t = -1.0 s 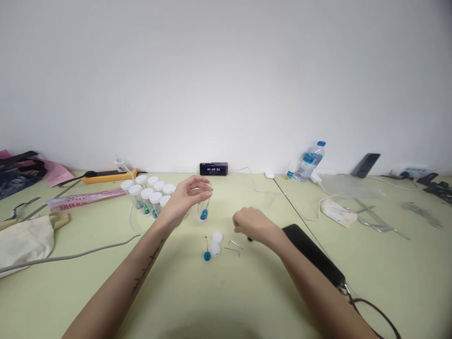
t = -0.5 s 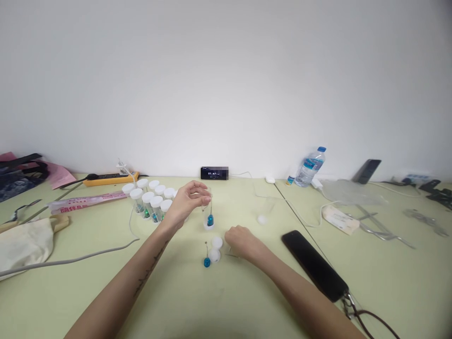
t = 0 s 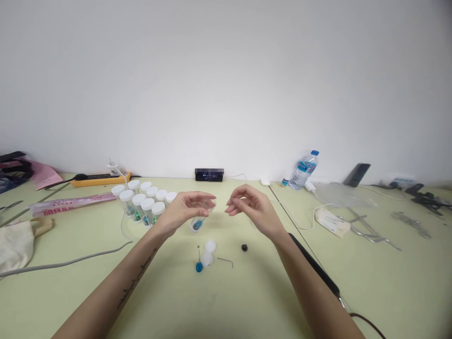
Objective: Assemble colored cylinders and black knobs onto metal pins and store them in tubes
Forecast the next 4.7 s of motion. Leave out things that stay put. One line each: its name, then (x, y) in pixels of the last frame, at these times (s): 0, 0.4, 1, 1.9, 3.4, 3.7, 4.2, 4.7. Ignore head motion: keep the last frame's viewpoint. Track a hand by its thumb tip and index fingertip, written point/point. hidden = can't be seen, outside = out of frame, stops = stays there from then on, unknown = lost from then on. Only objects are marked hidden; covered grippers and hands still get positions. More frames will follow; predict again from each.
clear tube with blue cylinder: (201, 218) (205, 223) (197, 215) (195, 228) (201, 225) (180, 220) (177, 227) (174, 226)
bent metal pin: (223, 227) (219, 213) hidden hidden hidden hidden hidden hidden
white tube cap: (210, 246) (210, 246) (210, 246) (228, 207) (217, 199) (188, 203) (176, 210) (174, 205)
left hand: (211, 213)/(215, 198) (216, 228)/(223, 210) (206, 202)/(206, 191) (212, 203)/(219, 197) (213, 210)/(217, 187) (188, 211)/(190, 202) (173, 214)/(176, 206) (172, 215)/(175, 202)
right hand: (235, 198)/(233, 198) (225, 210)/(219, 212) (229, 214)/(216, 211) (229, 213)/(229, 207) (229, 208)/(219, 185) (224, 231)/(214, 222) (223, 248)/(214, 231) (211, 269)/(206, 251)

